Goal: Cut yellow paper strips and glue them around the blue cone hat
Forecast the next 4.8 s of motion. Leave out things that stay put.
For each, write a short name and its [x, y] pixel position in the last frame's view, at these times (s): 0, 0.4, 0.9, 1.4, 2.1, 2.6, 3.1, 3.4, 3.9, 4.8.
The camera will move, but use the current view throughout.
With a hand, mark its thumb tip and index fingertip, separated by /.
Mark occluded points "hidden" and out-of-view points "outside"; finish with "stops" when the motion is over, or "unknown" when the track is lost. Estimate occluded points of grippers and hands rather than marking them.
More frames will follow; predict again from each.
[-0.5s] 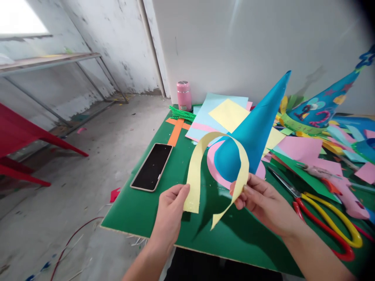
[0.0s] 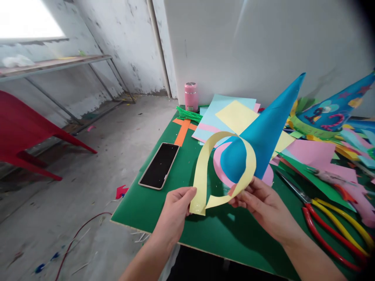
yellow paper strip: [223, 170] [234, 172] [239, 189] [243, 193] [242, 200] [243, 201] [244, 199] [245, 194] [258, 207] [260, 209]
left hand: [199, 187]/[202, 197] [204, 189]/[205, 198] [203, 181]/[204, 189] [206, 179]/[207, 184] [207, 179]/[208, 184] [207, 179]/[208, 183] [207, 178]/[208, 183] [208, 178]/[208, 184] [213, 183]/[214, 188] [214, 183]/[216, 189]
right hand: [242, 192]/[236, 186] [237, 214]/[236, 212] [226, 219]/[225, 215] [232, 222]/[229, 218] [229, 230]/[224, 221] [230, 230]/[223, 222] [229, 229]/[223, 223] [226, 222]/[223, 222] [224, 219]/[216, 211] [226, 217]/[216, 210]

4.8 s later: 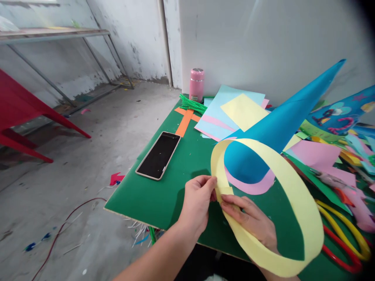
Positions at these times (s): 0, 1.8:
left hand: [219, 177]/[219, 184] [226, 186]/[219, 176]

